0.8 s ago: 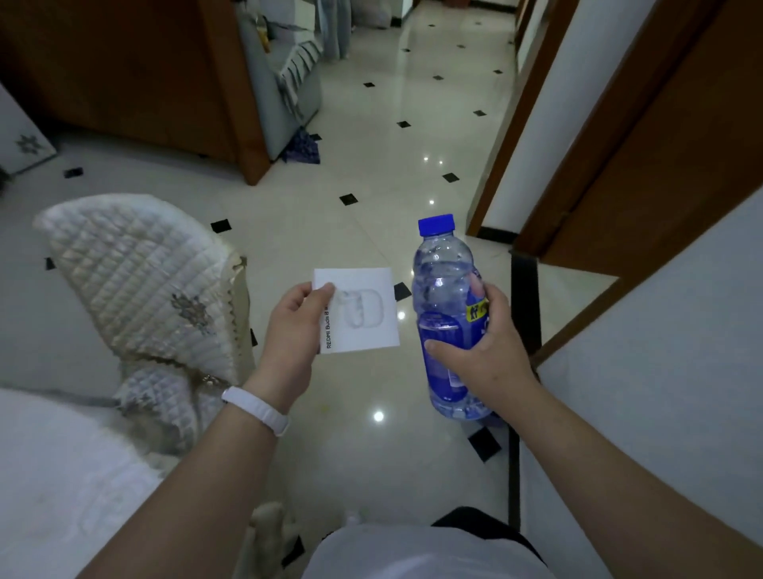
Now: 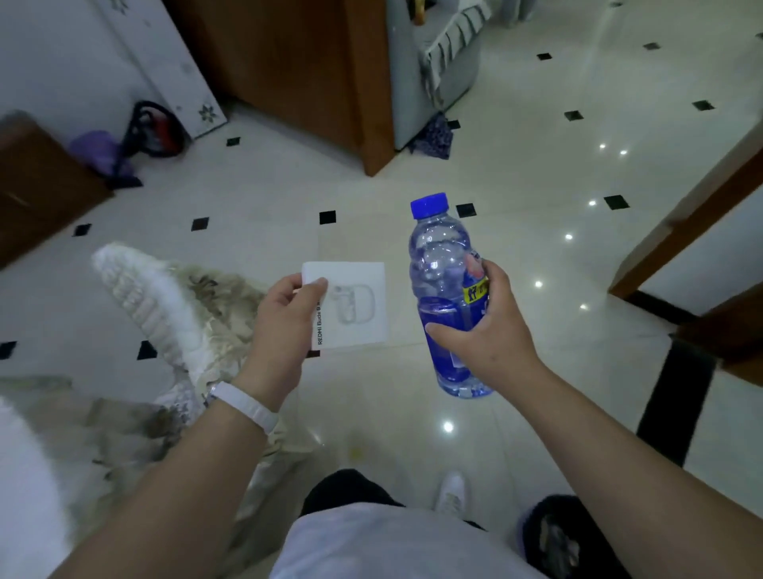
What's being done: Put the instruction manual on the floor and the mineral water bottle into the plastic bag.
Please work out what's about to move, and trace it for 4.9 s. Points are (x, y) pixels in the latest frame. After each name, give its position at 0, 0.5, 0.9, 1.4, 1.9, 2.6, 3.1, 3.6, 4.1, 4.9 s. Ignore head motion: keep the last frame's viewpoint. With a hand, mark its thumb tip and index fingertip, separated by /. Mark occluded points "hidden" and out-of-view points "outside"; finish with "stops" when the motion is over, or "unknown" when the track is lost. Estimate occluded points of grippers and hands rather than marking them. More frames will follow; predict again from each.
white instruction manual: (346, 304) (283, 205) (233, 127) (182, 95) (85, 120) outside outside outside outside hidden
water bottle with dark blue cap and label: (449, 297) (367, 199) (302, 109) (235, 76) (129, 71) outside outside outside outside outside
left hand: (318, 282)/(325, 281) (257, 194)/(261, 194) (211, 116)/(214, 115) (161, 88)/(162, 85) (58, 115)/(61, 118) outside outside outside outside outside
right hand: (427, 329)/(465, 264) (356, 224)/(372, 174) (292, 128)/(307, 88) (235, 93)/(234, 61) (138, 90)/(116, 54) outside outside outside outside outside

